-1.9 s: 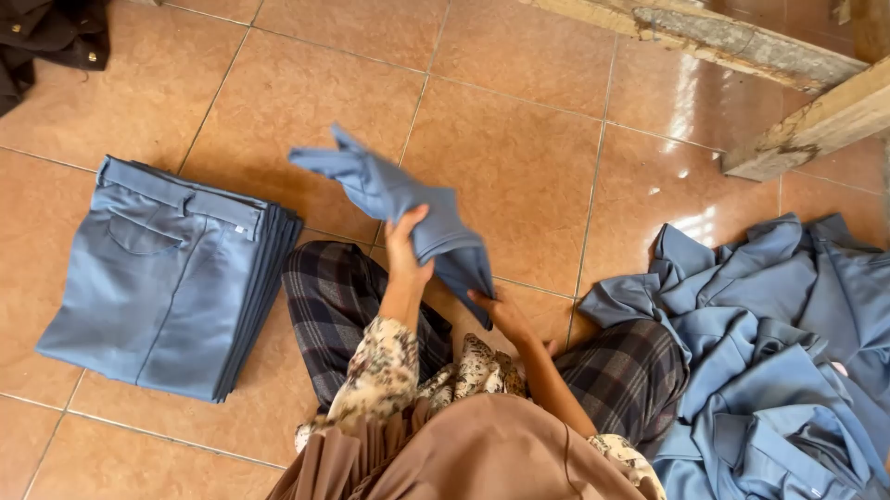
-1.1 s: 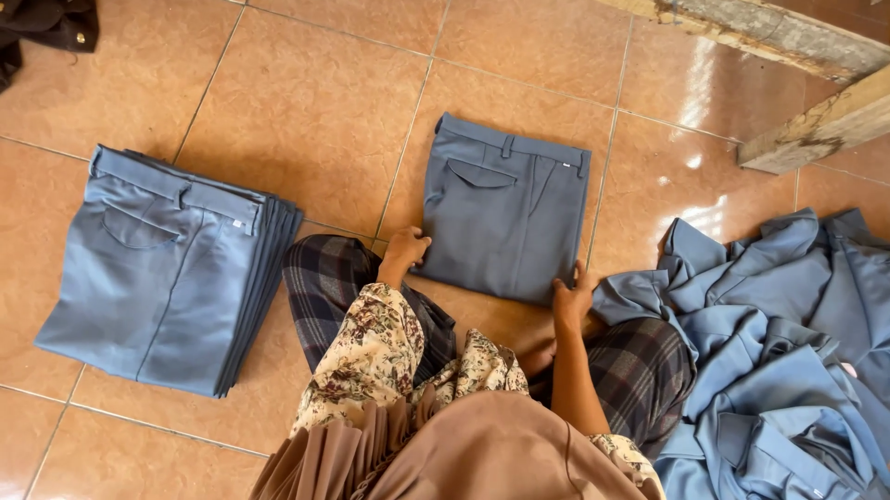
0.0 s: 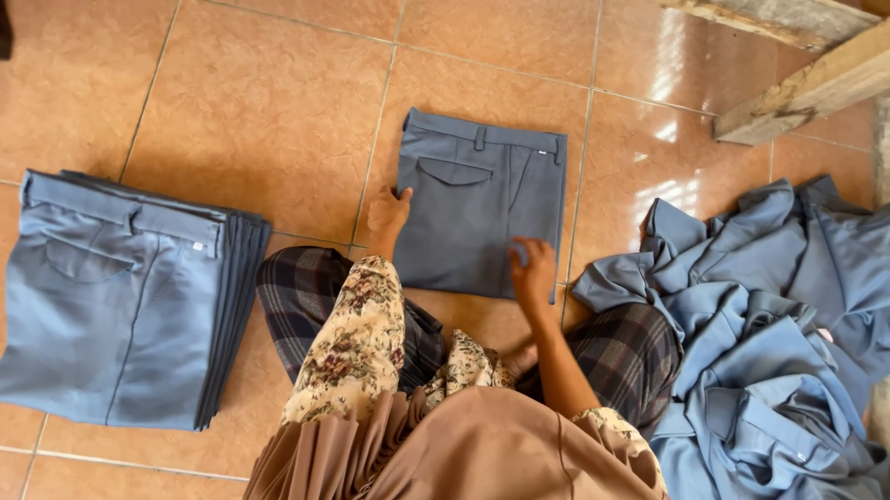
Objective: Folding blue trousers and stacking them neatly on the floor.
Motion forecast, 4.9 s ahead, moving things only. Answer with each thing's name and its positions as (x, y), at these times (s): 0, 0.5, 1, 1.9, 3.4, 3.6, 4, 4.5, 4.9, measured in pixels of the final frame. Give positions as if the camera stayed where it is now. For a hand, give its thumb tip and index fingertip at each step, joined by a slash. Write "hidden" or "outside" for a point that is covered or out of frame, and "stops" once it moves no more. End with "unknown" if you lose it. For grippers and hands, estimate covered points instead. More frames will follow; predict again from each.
blue trousers: (480, 206) (467, 202) (472, 200) (466, 204) (400, 182) (180, 187) (154, 274) (145, 293) (109, 297)
left hand: (408, 188)/(391, 191) (384, 180)/(381, 189) (386, 230)/(380, 232) (503, 297)/(504, 267) (274, 279)/(281, 243) (34, 381)/(29, 334) (137, 408)/(102, 414) (99, 446)/(40, 475) (94, 380)/(23, 381)
right hand: (513, 251)/(513, 242) (543, 236)/(556, 226) (541, 274)/(545, 268) (549, 229)/(551, 234) (470, 145)/(477, 130) (247, 114)/(262, 67) (202, 245)/(215, 210) (207, 256)/(189, 222) (144, 328)/(100, 298)

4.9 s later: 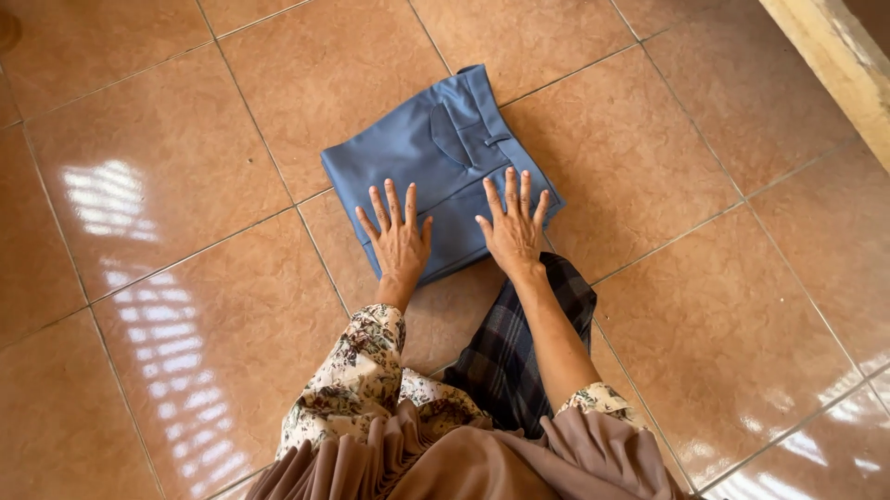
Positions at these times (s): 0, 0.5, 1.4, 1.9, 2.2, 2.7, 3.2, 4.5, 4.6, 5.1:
left hand: (429, 218)/(411, 184) (539, 222)/(532, 183) (761, 462)/(799, 438) outside outside outside outside (792, 307)/(809, 310) (727, 273)/(736, 273) (643, 329)/(642, 309)
right hand: (479, 217)/(487, 180) (558, 230)/(582, 195) (762, 470)/(827, 485) outside outside outside outside outside outside (778, 379)/(803, 372)

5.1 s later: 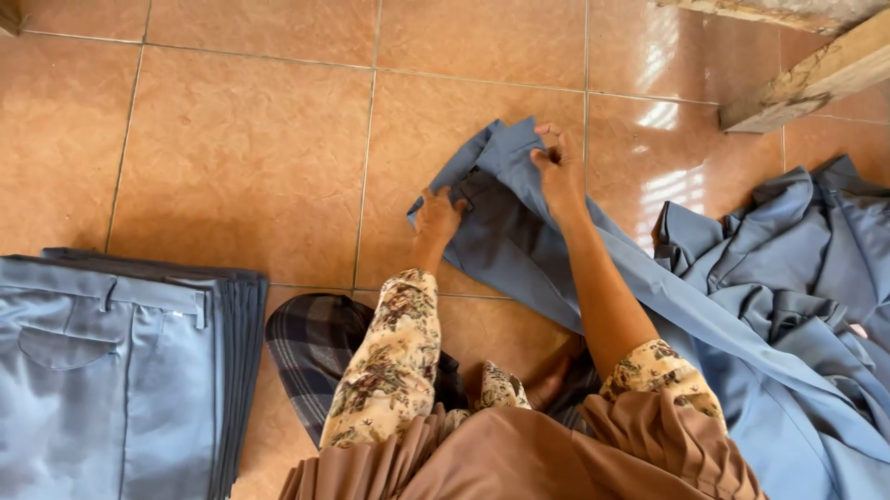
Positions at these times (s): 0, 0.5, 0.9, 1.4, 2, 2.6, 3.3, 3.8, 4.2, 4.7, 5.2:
blue trousers: (619, 278) (588, 268) (575, 264) (587, 266) (595, 226) (449, 223) (426, 198) (351, 142) (385, 193) (384, 187) (389, 176)
left hand: (464, 202)/(449, 190) (377, 176)/(378, 160) (407, 224)/(374, 231) (396, 206)/(379, 224) (406, 92)/(420, 102) (264, 225)/(264, 243) (369, 170)/(372, 192) (167, 119)/(203, 100) (262, 232)/(254, 252) (420, 258)/(422, 231) (422, 242)/(419, 236)
right hand: (534, 152)/(536, 131) (425, 195)/(428, 172) (415, 276)/(412, 257) (503, 279)/(505, 277) (618, 248)/(622, 245) (498, 285)/(505, 279) (544, 260)/(542, 265) (639, 171)/(626, 159) (593, 269)/(583, 258) (566, 243)/(580, 234) (431, 236)/(429, 228)

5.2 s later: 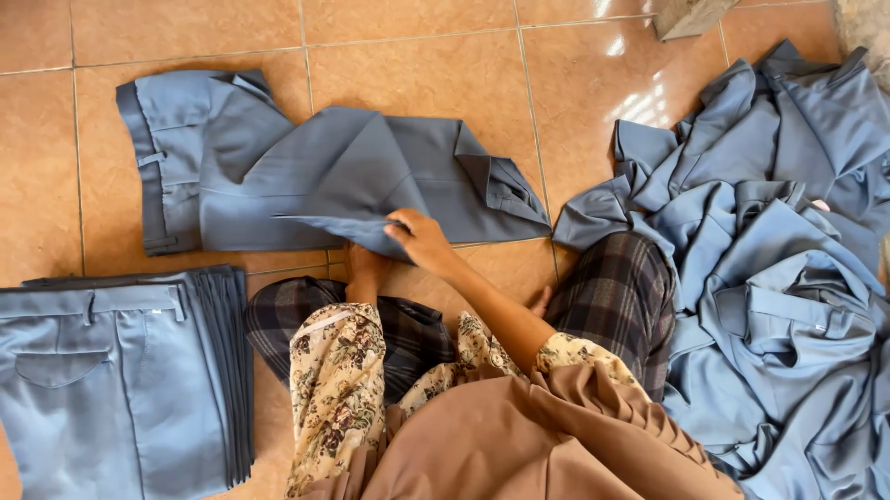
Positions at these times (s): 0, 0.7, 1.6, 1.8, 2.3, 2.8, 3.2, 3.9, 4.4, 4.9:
blue trousers: (327, 174) (340, 181) (342, 188) (349, 188) (375, 180) (387, 186) (430, 209) (368, 193) stops
left hand: (387, 234)/(383, 228) (386, 249)/(388, 222) (367, 248)/(367, 229) (369, 247)/(371, 226) (399, 240)/(408, 219) (460, 269)/(462, 242) (559, 298)/(565, 265) (446, 240)/(443, 227) (390, 242)/(378, 217) (388, 242)/(387, 214)
right hand: (386, 228)/(384, 219) (531, 183)/(539, 189) (538, 212)/(549, 204) (527, 203)/(560, 195) (593, 168)/(621, 145) (652, 191)/(649, 184) (654, 156)/(653, 104) (539, 190)/(544, 177) (462, 227)/(464, 203) (555, 209)/(571, 199)

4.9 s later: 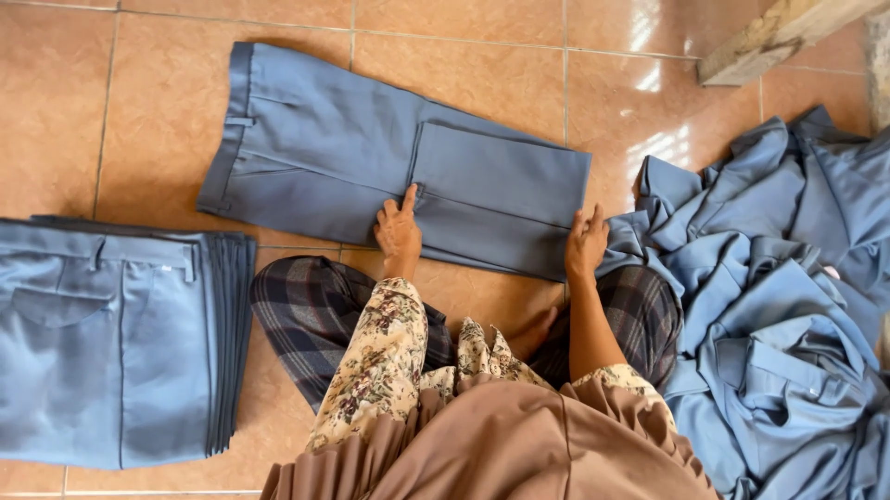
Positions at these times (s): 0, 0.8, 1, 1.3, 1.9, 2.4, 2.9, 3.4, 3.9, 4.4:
blue trousers: (394, 167) (542, 183) (493, 177) (477, 189) (471, 179) stops
left hand: (409, 214)/(413, 186) (562, 248)/(559, 236) (436, 193)/(459, 198) (411, 206)/(402, 206) (433, 210)/(417, 186) (437, 211)/(424, 185) (434, 207)/(422, 179) (432, 206)/(421, 180) (433, 209)/(420, 183) (420, 211)/(411, 187)
right hand: (580, 211)/(597, 204) (625, 158)/(633, 147) (469, 211)/(477, 192) (505, 208)/(512, 189) (470, 216)/(476, 188) (422, 195)/(424, 164) (519, 117)/(521, 98) (525, 91)/(548, 120) (469, 179)/(479, 147) (528, 213)/(551, 184)

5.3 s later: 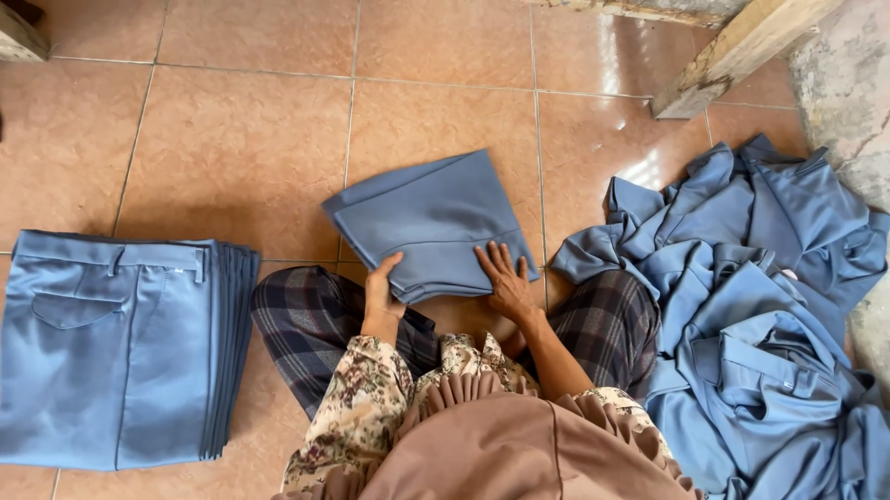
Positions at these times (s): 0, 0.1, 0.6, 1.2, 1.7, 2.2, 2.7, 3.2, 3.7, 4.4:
blue trousers: (434, 226) (412, 231) (439, 207) (448, 208) (456, 225) outside (78, 354) (34, 383) stops
left hand: (401, 252)/(382, 257) (386, 250)/(365, 251) (472, 209)/(458, 198) (434, 267)/(411, 263) (411, 272)/(401, 251) outside (84, 470)/(31, 493) (27, 496)/outside (101, 341)/(23, 341) (386, 224)/(362, 193)
right hand: (493, 293)/(477, 247) (482, 292)/(459, 252) (467, 258)/(468, 265) (489, 247)/(486, 252) (557, 199)/(560, 206) (125, 152)/(162, 147) (185, 271)/(207, 239) (146, 296)/(128, 249) (138, 307)/(100, 266) (408, 224)/(422, 186)

